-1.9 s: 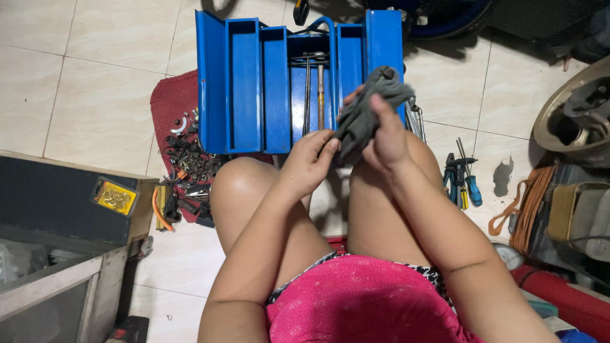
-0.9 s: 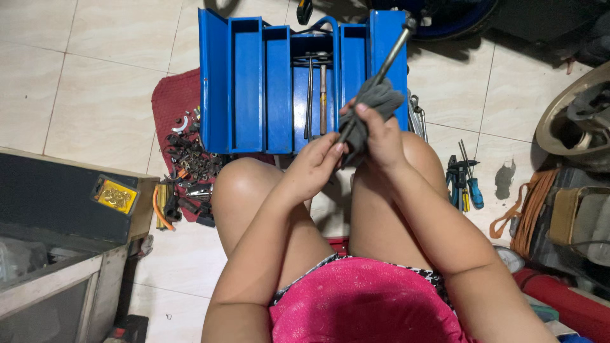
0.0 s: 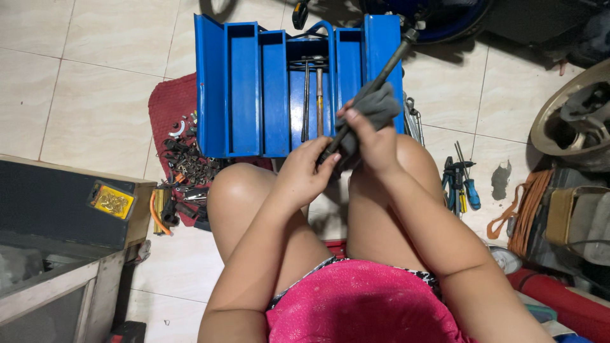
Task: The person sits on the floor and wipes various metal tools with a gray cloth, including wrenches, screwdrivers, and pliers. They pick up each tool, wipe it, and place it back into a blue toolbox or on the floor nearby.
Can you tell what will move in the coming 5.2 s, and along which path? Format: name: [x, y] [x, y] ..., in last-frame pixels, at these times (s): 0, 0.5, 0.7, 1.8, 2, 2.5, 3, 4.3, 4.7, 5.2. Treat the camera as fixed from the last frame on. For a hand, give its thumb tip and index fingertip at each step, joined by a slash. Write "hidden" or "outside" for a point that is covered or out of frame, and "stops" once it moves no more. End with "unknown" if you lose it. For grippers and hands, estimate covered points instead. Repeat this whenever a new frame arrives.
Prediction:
gray cloth: [370, 116] [355, 117] [349, 121] [351, 129] [350, 113] [354, 118] [350, 124] [347, 136] [393, 133] [406, 161]
metal socket extension bar: [369, 95] [352, 86] [345, 92] [302, 111] [335, 135] [342, 125] [310, 83] [293, 104] [302, 104] [302, 104]
left hand: [337, 157]/[331, 142] [343, 159]/[329, 143] [333, 152]/[321, 129] [307, 119]/[317, 118] [337, 141]/[334, 132] [338, 148]/[337, 143] [310, 103]/[305, 102] [299, 110]/[294, 108] [378, 86]/[378, 79] [413, 110]/[415, 105]
right hand: [352, 112]/[352, 104] [332, 127]/[334, 117] [330, 134]/[329, 127] [348, 136]/[340, 130] [342, 114]/[335, 114] [346, 96]/[350, 98] [340, 94]/[339, 102] [342, 108]/[338, 116] [405, 115]/[396, 117] [413, 142]/[414, 144]

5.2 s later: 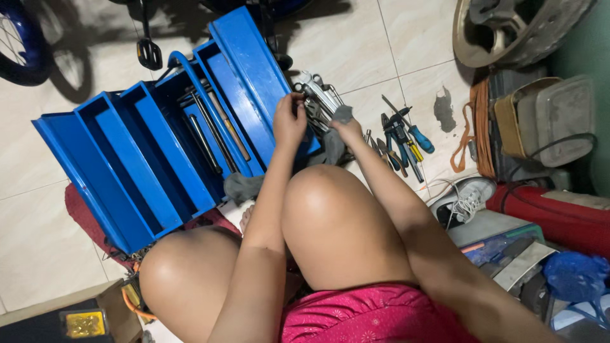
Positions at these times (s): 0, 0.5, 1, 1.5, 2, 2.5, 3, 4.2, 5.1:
gray cloth: [334, 143] [328, 151] [323, 158] [320, 157] [327, 155] [327, 158] [318, 159] [319, 165] [329, 165]
left hand: [300, 104]/[300, 96] [297, 106]/[297, 100] [307, 112]/[297, 102] [305, 117]/[295, 103] [296, 115]/[287, 100] [292, 119]/[283, 107] [295, 119]/[287, 109] [298, 120]/[293, 114] [297, 120]/[293, 114]
right hand: [330, 122]/[334, 121] [327, 131]/[333, 116] [327, 132]/[326, 126] [328, 129]/[327, 128] [332, 133]/[334, 119] [333, 138]/[332, 123] [316, 147]/[323, 132] [326, 141]/[325, 130] [337, 145]/[341, 130]

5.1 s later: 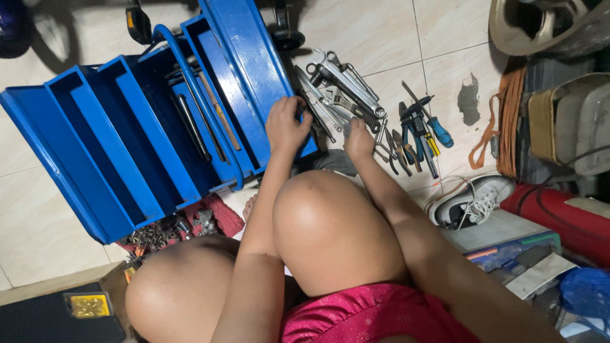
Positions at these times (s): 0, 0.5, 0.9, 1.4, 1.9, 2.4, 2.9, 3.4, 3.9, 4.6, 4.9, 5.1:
gray cloth: [337, 159] [335, 156] [344, 142] [330, 147] [253, 249] [187, 230] [204, 260] [203, 212] [223, 181] [250, 154] [220, 213] [223, 196]
long flat metal tire lever: [315, 103] [316, 105] [335, 104] [190, 178] [135, 274] outside outside outside outside outside outside outside
left hand: [306, 113]/[301, 107] [306, 112]/[301, 105] [321, 110]/[313, 102] [252, 102]/[275, 102] [183, 154]/[221, 136] [166, 199]/[185, 175] [176, 222]/[194, 208] [225, 214]/[231, 176] [224, 225]/[230, 183] [191, 223]/[203, 189] [205, 214]/[206, 195] [224, 220]/[225, 204]
right hand: [348, 138]/[353, 122] [336, 138]/[338, 129] [341, 142]/[345, 126] [331, 151]/[328, 120] [245, 279]/[222, 271] [195, 233]/[175, 223] [219, 258]/[189, 249] [206, 211]/[183, 200] [207, 158]/[203, 140] [263, 94]/[250, 75] [205, 189]/[190, 180] [205, 165]/[182, 154]

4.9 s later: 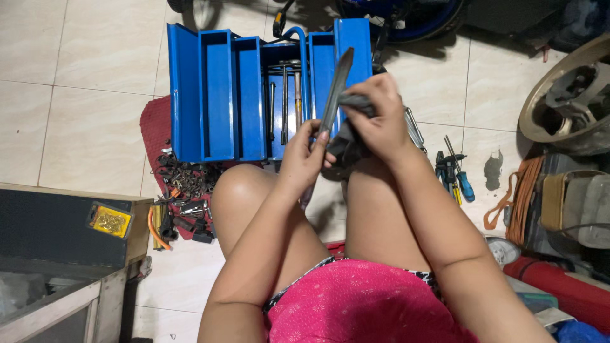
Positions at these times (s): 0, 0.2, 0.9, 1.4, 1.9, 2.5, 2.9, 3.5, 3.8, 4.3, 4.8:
gray cloth: [351, 129] [359, 117] [349, 120] [332, 132] [325, 128] [320, 128] [323, 194] [322, 183] [323, 179] [319, 165] [331, 124]
long flat metal tire lever: [326, 126] [334, 143] [328, 143] [321, 128] [316, 121] [312, 120] [297, 111] [300, 116] [304, 115] [310, 121] [322, 135]
left hand: [327, 134]/[327, 126] [337, 144]/[337, 137] [332, 143]/[333, 138] [306, 124]/[323, 117] [303, 122]/[315, 110] [304, 118]/[319, 105] [289, 107]/[300, 92] [290, 107]/[302, 94] [296, 109]/[307, 95] [305, 116]/[317, 99] [310, 121]/[331, 133]
right hand: [349, 109]/[351, 96] [358, 94]/[358, 77] [343, 118]/[340, 104] [331, 136]/[324, 119] [326, 136]/[314, 113] [323, 131]/[309, 111] [334, 199]/[309, 190] [329, 190]/[304, 175] [330, 181]/[308, 173] [321, 175]/[305, 157] [335, 124]/[318, 105]

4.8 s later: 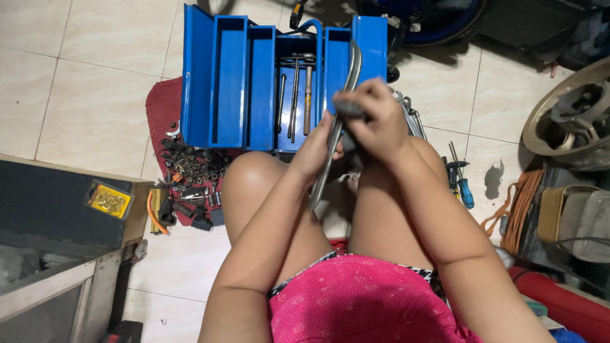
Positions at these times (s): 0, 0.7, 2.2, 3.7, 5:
gray cloth: [350, 116] [338, 155] [382, 110] [375, 92] [337, 145]
long flat metal tire lever: [336, 128] [328, 123] [348, 137] [340, 145] [319, 120]
left hand: [326, 113]/[345, 127] [321, 112]/[334, 99] [340, 138]/[344, 128] [338, 124]/[354, 118] [309, 109]/[327, 97]
right hand: [353, 116]/[340, 95] [346, 156]/[328, 140] [388, 87]/[389, 72] [372, 90]/[371, 73] [336, 139]/[322, 118]

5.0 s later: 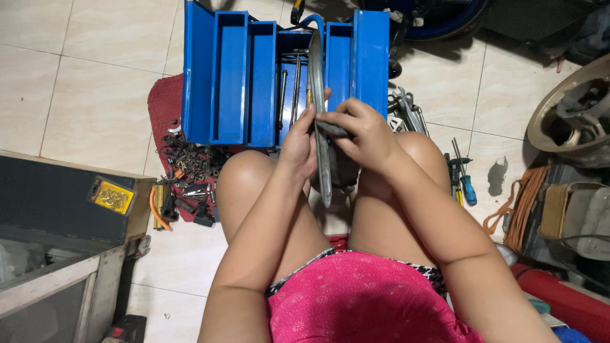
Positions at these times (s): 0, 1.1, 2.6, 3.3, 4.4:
gray cloth: [337, 143] [334, 166] [342, 143] [374, 117] [372, 109]
long flat metal tire lever: [319, 118] [315, 122] [331, 137] [336, 152] [352, 133]
left hand: [309, 107]/[327, 95] [307, 102]/[320, 91] [326, 118]/[344, 105] [334, 134]/[350, 121] [346, 145]/[348, 142]
right hand: [337, 138]/[322, 116] [332, 171]/[319, 157] [343, 125]/[349, 111] [374, 90]/[366, 65] [386, 76]/[384, 71]

